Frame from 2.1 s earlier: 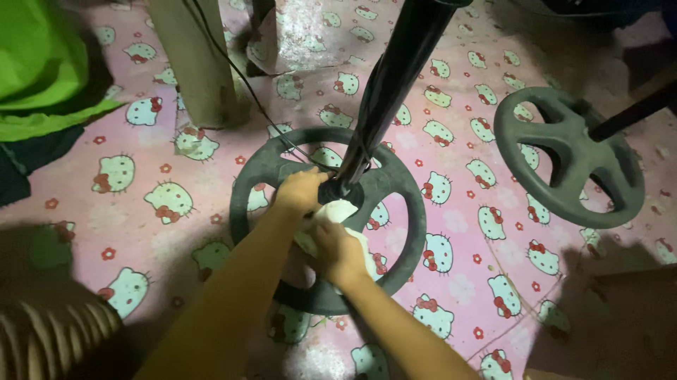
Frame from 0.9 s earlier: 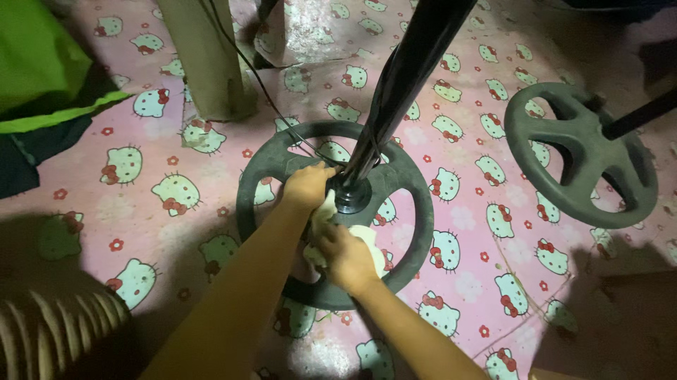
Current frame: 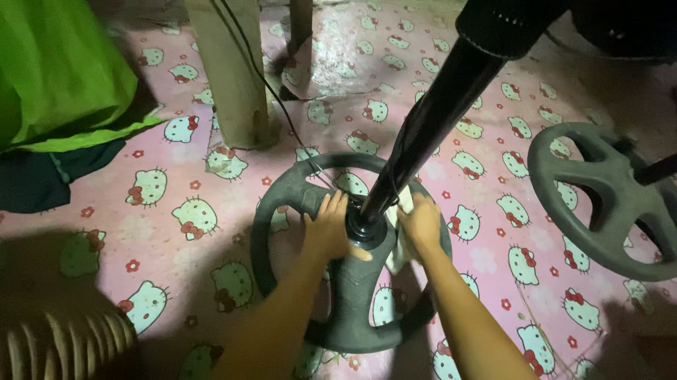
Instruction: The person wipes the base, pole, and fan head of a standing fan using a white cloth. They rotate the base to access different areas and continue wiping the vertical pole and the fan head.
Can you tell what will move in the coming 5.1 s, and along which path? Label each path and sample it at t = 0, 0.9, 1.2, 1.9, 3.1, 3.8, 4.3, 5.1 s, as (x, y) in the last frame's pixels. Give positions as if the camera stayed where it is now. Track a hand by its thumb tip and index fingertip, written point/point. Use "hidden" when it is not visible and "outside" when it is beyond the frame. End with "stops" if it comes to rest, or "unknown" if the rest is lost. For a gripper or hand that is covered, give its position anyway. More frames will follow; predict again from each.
white cloth: (400, 230) (386, 223) (416, 219) (383, 216) hidden hidden (373, 223) (374, 217)
black plastic pole collar: (365, 225) (475, 113) (513, 110) (518, 70) (528, 66) (536, 75) (520, 89) (528, 97)
left hand: (363, 262)/(340, 196) (461, 168)/(422, 95) (506, 171)/(475, 114) (521, 138)/(447, 58) (517, 137)/(457, 68) (508, 142)/(456, 70) (501, 144)/(454, 40) (508, 149)/(464, 61)
right hand: (400, 210)/(411, 198) (365, 250)/(401, 207) (438, 209)/(428, 195) (346, 229)/(399, 206) (444, 112)/(464, 98) (410, 129)/(428, 118) (351, 219)/(375, 202) (356, 212)/(378, 198)

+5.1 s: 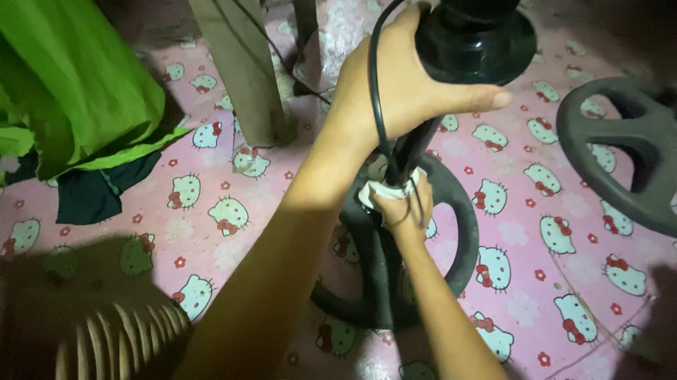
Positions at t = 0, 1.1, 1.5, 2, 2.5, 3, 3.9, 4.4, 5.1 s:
white cloth: (389, 192) (531, 66) (475, 190) outside (465, 105) (495, 87) outside outside outside
black standing fan: (442, 84) (442, 84) (442, 84) (442, 84) (447, 37) (427, 20) (435, 11) (398, 81) (400, 58)
black plastic pole collar: (475, 44) (396, 181) (382, 213) (382, 213) (382, 213) hidden hidden (348, 227) (367, 206)
left hand: (499, 104)/(451, 22) (386, 218)/(370, 169) (298, 152)/(277, 134) outside (424, 31)/(411, 8) (447, 40)/outside (468, 34)/(449, 9) (432, 78)/(426, 67) (420, 84)/(413, 53)
right hand: (371, 189)/(392, 173) (567, 47)/(553, 22) (471, 189)/(468, 158) outside (448, 69)/(470, 50) (484, 91)/(483, 77) outside outside outside

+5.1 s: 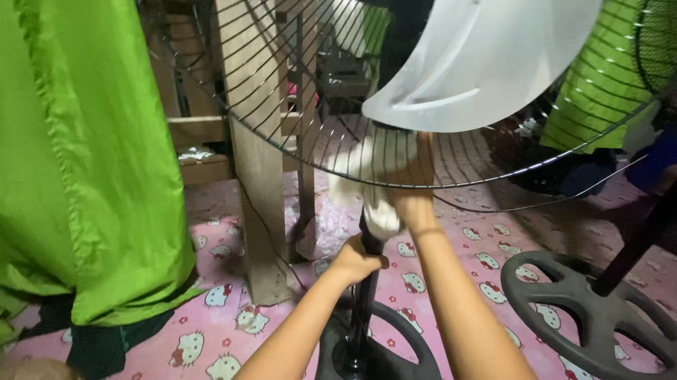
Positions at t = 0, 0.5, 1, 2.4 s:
white cloth: (376, 182) (377, 327) (368, 337) (377, 357)
black standing fan: (370, 253) (384, 238) (391, 262) (371, 269)
left hand: (386, 265)/(380, 245) (385, 276)/(381, 265) (397, 275)/(388, 256) (383, 310)/(376, 309)
right hand: (384, 176)/(391, 175) (371, 305)/(387, 280) (365, 343)/(378, 320) (376, 378)/(383, 339)

